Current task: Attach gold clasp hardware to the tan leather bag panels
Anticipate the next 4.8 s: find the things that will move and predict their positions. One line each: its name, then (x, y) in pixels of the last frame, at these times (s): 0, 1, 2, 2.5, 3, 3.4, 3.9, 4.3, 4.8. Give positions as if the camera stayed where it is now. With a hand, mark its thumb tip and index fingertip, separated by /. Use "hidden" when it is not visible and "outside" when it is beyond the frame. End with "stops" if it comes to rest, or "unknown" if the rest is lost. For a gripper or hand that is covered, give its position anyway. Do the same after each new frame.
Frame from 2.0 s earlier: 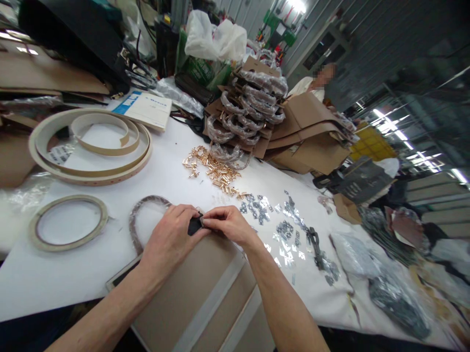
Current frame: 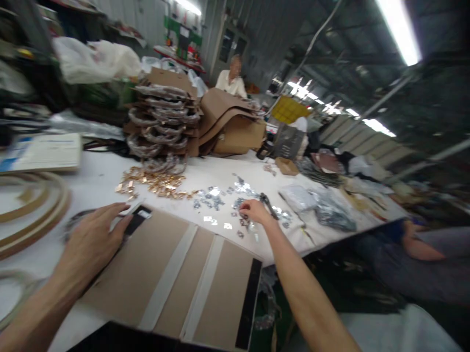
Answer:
tan leather bag panel with handle: (176, 279) (173, 294) (169, 304) (173, 301) (165, 292) (167, 286) (167, 286) (160, 289) (156, 287)
black metal hand tool: (268, 205) (268, 205) (268, 205) (268, 205) (268, 205) (269, 206) (253, 193) (184, 211) (170, 210)
small silver backing plate: (145, 212) (142, 217) (142, 221) (144, 221) (154, 220) (159, 223) stops
small silver backing plate: (241, 211) (77, 285) (74, 296) (79, 294) (84, 287) (87, 281) stops
left hand: (130, 214)/(130, 207) (76, 294)/(78, 293) (89, 297)/(72, 285) (86, 296)/(73, 284) (133, 257)/(138, 237) (160, 240)/(161, 226) (161, 239)/(161, 227) (160, 240)/(160, 228) (158, 241)/(160, 230)
right hand: (243, 212)/(241, 212) (70, 290)/(86, 282) (76, 294)/(74, 295) (88, 285)/(88, 276) (207, 227)/(208, 224) (270, 201)/(274, 202) (249, 190)/(251, 192) (173, 192)/(178, 211) (150, 197)/(160, 212)

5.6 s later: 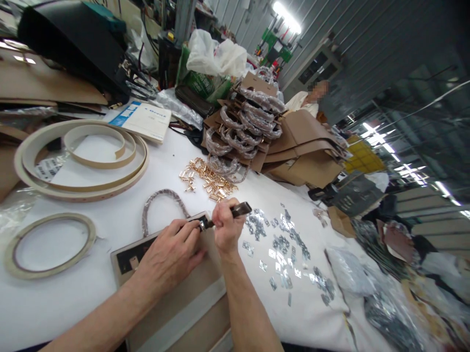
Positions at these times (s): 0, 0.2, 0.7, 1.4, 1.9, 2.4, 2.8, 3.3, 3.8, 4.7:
tan leather bag panel with handle: (180, 298) (180, 302) (185, 316) (186, 315) (185, 319) (182, 324) (184, 322) (185, 325) (185, 327) (185, 332)
black metal hand tool: (233, 223) (236, 224) (250, 246) (205, 250) (187, 238) (178, 217) (184, 231) (187, 258) (179, 242) (174, 229)
left hand: (201, 248)/(202, 236) (201, 248)/(200, 233) (173, 259)/(176, 240) (170, 247)/(172, 238) (166, 249)/(169, 242) (164, 249)/(166, 245) (167, 254)/(167, 245) (167, 255)/(168, 244) (166, 256)/(166, 243) (168, 257)/(164, 238)

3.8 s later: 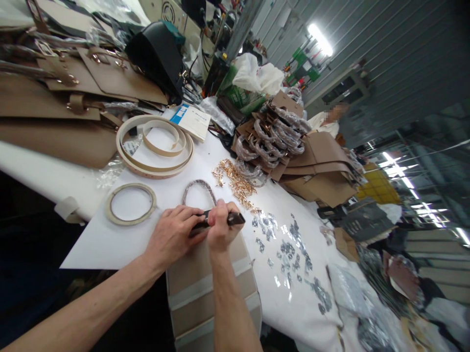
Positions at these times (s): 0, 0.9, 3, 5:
black metal hand tool: (222, 220) (226, 206) (204, 231) hidden
left hand: (203, 232)/(204, 222) (204, 233)/(203, 218) (175, 242)/(181, 228) (55, 213)/(47, 223)
right hand: (223, 204)/(221, 222) (220, 189)/(222, 210) (187, 221)/(188, 240) (268, 268)/(265, 259)

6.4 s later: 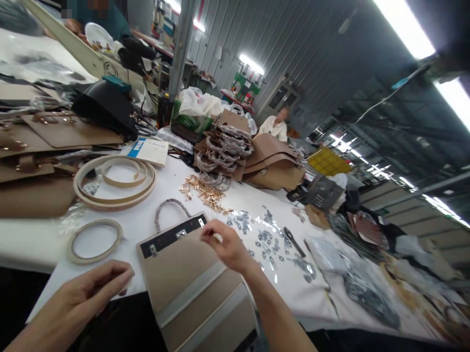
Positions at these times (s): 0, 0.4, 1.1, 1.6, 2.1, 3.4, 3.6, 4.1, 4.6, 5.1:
strip of beige tape: (125, 286) (167, 266) (165, 264) (157, 262) (148, 274) (126, 286) (125, 284) (128, 287) (131, 283) (146, 298)
left hand: (129, 275)/(131, 276) (172, 261)/(173, 266) (169, 260)/(172, 260) (157, 262)/(162, 241) (148, 280)/(161, 275) (135, 280)/(143, 272) (130, 278)/(140, 269) (125, 283)/(128, 258) (129, 292)/(141, 262) (148, 302)/(158, 305)
right hand: (199, 240)/(198, 242) (200, 224)/(201, 224) (197, 226)/(198, 216) (166, 262)/(161, 248) (158, 273)/(147, 277) (150, 254)/(149, 256) (149, 254)/(147, 256) (149, 252)/(150, 242) (130, 305)/(125, 296) (152, 296)/(148, 296)

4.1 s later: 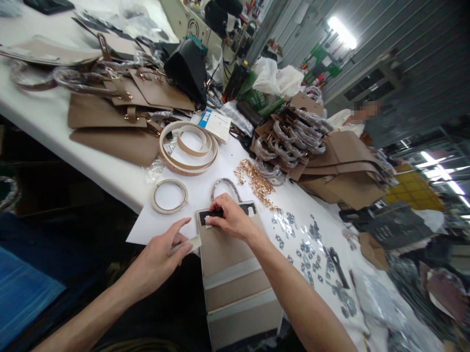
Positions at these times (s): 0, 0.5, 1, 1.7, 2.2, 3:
tan leather bag panel with handle: (236, 279) (236, 279) (236, 279) (236, 279) (236, 279) (230, 243)
strip of beige tape: (191, 244) (199, 244) (211, 264) (210, 263) (206, 258) (146, 211)
left hand: (192, 241)/(191, 219) (199, 252)/(206, 228) (216, 270)/(219, 274) (217, 258)/(213, 267) (213, 252)/(209, 261) (145, 206)/(153, 201)
right hand: (207, 220)/(209, 211) (199, 264)/(195, 254) (214, 263)/(211, 262) (236, 219)/(237, 220) (231, 217)/(231, 214) (222, 247)/(232, 219)

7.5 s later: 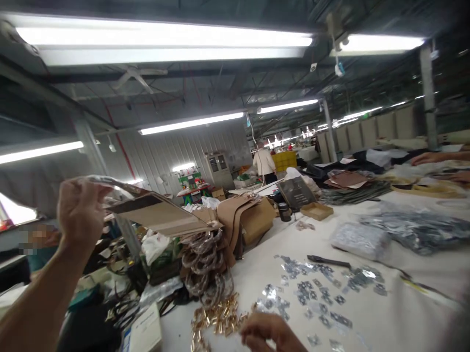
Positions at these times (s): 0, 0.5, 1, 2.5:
tan leather bag panel with handle: (162, 213) outside outside (325, 350)
left hand: (95, 182)/(99, 182) outside/(7, 180) outside/(61, 285) outside

